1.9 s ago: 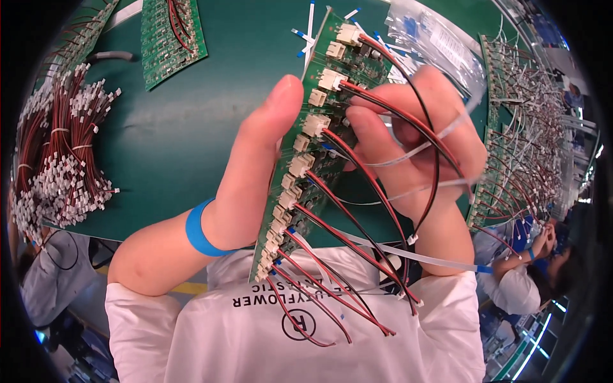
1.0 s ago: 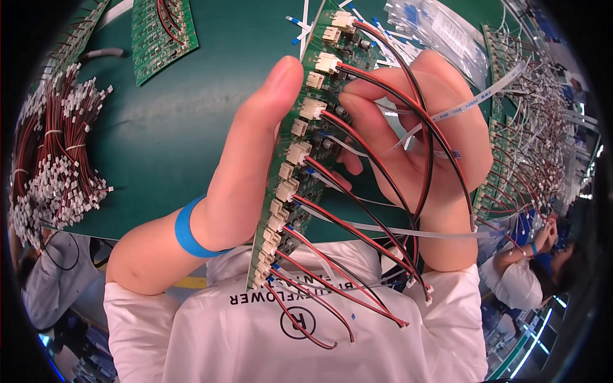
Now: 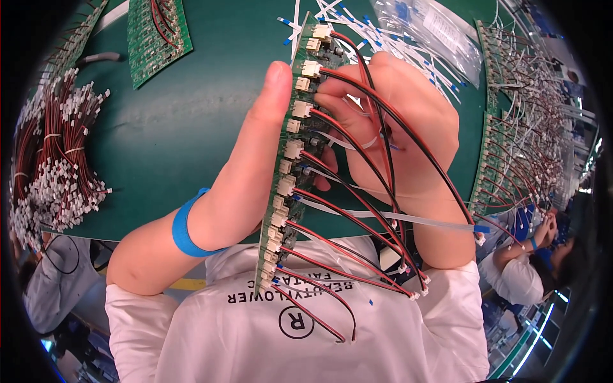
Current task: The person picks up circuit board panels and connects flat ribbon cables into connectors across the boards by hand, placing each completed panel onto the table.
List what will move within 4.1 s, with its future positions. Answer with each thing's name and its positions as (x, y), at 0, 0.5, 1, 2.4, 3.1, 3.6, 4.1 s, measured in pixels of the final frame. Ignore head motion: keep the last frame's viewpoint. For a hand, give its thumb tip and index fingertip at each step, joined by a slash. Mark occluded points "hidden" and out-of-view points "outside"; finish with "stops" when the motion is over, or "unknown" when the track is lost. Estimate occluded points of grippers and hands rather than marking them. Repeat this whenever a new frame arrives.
green circuit board panel with red-black wires: (299, 155) (303, 149) (302, 155) (288, 161) (305, 159) stops
white flat ribbon cable with blue tips: (369, 110) (429, 110) (423, 102) (333, 70) (414, 101) stops
white flat ribbon cable with blue tips: hidden hidden hidden (424, 93) (448, 94) (459, 93) (459, 98)
left hand: (267, 41)/(349, 98) (210, 52)/(354, 85) (232, 53)/(355, 75) (265, 45)/(353, 78) (264, 55)/(354, 97) (281, 53)/(356, 97) (277, 57)/(357, 101)
right hand: (320, 106)/(329, 91) (331, 104)/(345, 70) (329, 108)/(335, 84) (431, 102)/(435, 96) (351, 91)/(364, 75) (349, 91)/(360, 82) (349, 89)/(365, 80)

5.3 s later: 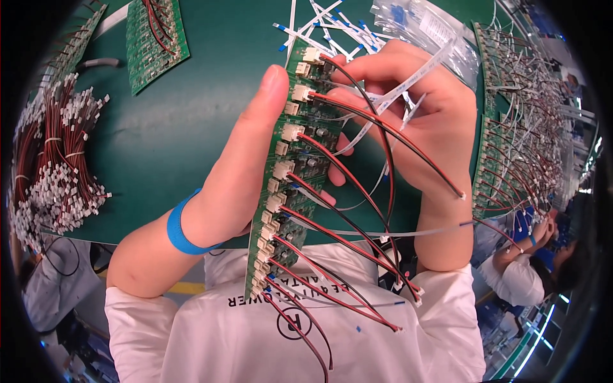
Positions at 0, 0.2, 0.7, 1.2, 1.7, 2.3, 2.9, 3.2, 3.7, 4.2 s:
green circuit board panel with red-black wires: (295, 165) (292, 163) (292, 175) (290, 177) (289, 182) (276, 166) (290, 231) (295, 223) (295, 231) (285, 237)
white flat ribbon cable with blue tips: (407, 84) (415, 79) (431, 90) (403, 68) (382, 71) (382, 58) (380, 39) (386, 63) (369, 74) (365, 72)
left hand: (264, 57)/(344, 107) (265, 58)/(345, 104) (273, 68)/(346, 107) (266, 62)/(345, 117) (265, 56)/(347, 102) (231, 39)/(336, 55) (242, 84)/(363, 125) (249, 83)/(352, 113) (251, 94)/(346, 115) (295, 100)/(399, 169)
right hand: (333, 100)/(340, 76) (334, 97)/(341, 80) (325, 86)/(333, 76) (320, 83)/(325, 74) (321, 88)/(319, 67) (419, 26)/(405, 28) (382, 97)/(371, 81) (363, 117)/(361, 99) (344, 119)/(353, 93) (349, 112)/(360, 108)

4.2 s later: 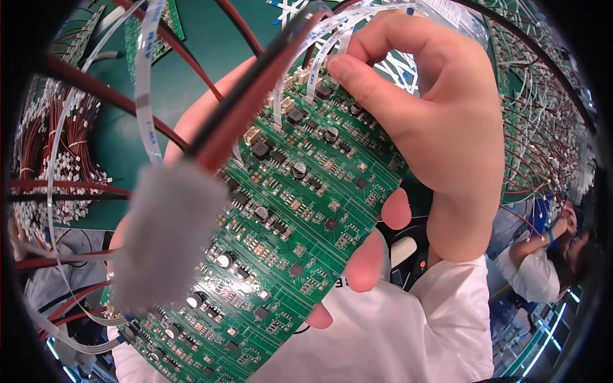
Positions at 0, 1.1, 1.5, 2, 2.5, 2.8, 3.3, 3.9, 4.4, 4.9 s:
green circuit board panel with red-black wires: (268, 215) (250, 230) (251, 251) (255, 255) (255, 237) (253, 187) (258, 120) outside outside outside
white flat ribbon cable with blue tips: (350, 24) (282, 64) (291, 63) (299, 62) (294, 32) hidden hidden hidden hidden hidden
left hand: (274, 63)/(403, 131) (370, 114)/(276, 43) (340, 113)/(302, 65) (306, 84)/(330, 71) (236, 38)/(319, 40) (215, 22)/(328, 28) (168, 5)/outside unknown
right hand: (338, 70)/(350, 65) (301, 106)/(295, 88) (300, 115)/(291, 91) (307, 112)/(297, 88) (300, 78)/(294, 62) (312, 35)/(315, 34) (339, 11)/(338, 42) outside outside outside

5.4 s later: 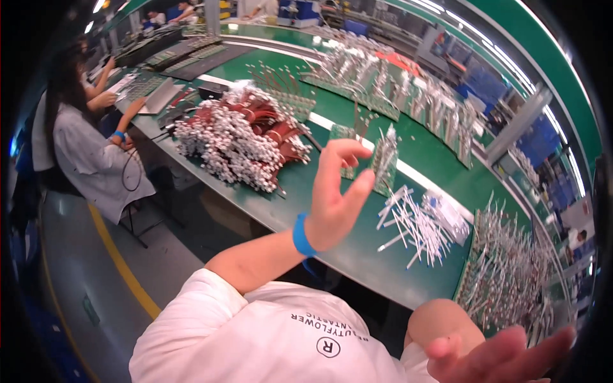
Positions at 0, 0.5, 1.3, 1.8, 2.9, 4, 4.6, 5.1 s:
green circuit board panel with red-black wires: (383, 168) (383, 168) (383, 168) (383, 168) (383, 168) (383, 168) (383, 168) (347, 159)
green circuit board panel with red-black wires: (345, 144) (345, 144) (351, 149) (385, 162) (392, 231) (409, 209) (370, 185) (313, 177)
left hand: (365, 176)/(362, 154) (333, 153)/(324, 145) (347, 156)/(333, 147) (359, 160)/(360, 151) (368, 208)/(400, 227) (395, 166)/(427, 187) (311, 150)/(344, 146) (249, 162)/(288, 153)

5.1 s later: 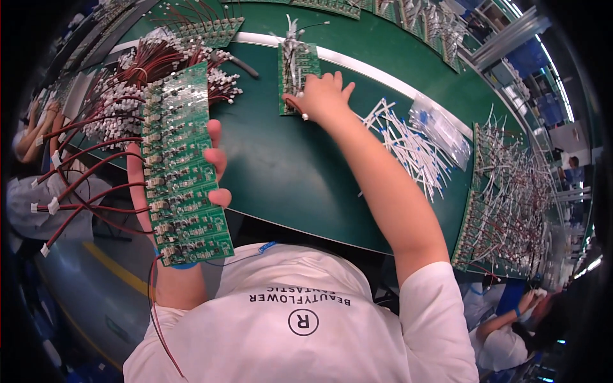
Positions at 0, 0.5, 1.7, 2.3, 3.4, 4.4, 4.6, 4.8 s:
green circuit board panel with red-black wires: (299, 77) (283, 88) stops
green circuit board panel with red-black wires: (186, 168) (316, 162) (353, 128) (357, 143) (353, 152) (350, 157) (345, 156) (344, 155)
white flat ribbon cable with blue tips: hidden hidden (410, 152) (379, 167) (363, 181) (360, 185) (346, 189) (344, 189)
left hand: (135, 149)/(183, 108) (257, 122)/(345, 136) (332, 77)/(383, 96) (350, 90)/(396, 106) (339, 91)/(390, 103) (342, 98)/(387, 111) stops
right hand: (286, 99)/(312, 84) (338, 110)/(363, 90) (412, 157)/(404, 140) (386, 172)/(388, 161) (368, 190)/(376, 175) (363, 192)/(369, 176) (357, 198)/(361, 181) (353, 199)/(358, 182)

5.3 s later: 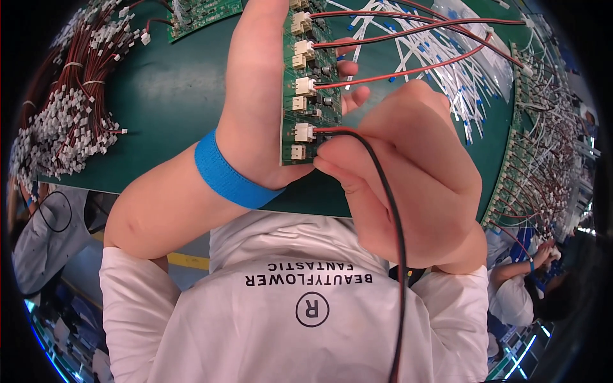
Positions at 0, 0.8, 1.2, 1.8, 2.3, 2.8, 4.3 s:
green circuit board panel with red-black wires: (312, 81) (321, 65) (328, 66) (335, 84) (328, 88) (327, 85) (339, 77)
white flat ribbon cable with blue tips: (314, 161) (360, 116) (408, 72) (430, 111) (420, 174) (509, 166) (364, 74)
right hand: (334, 164)/(331, 146) (430, 141)/(524, 136) (372, 158)/(379, 114) (361, 173)/(372, 157) (348, 208)/(354, 170) (349, 187)/(366, 167) (419, 44)/(418, 30)

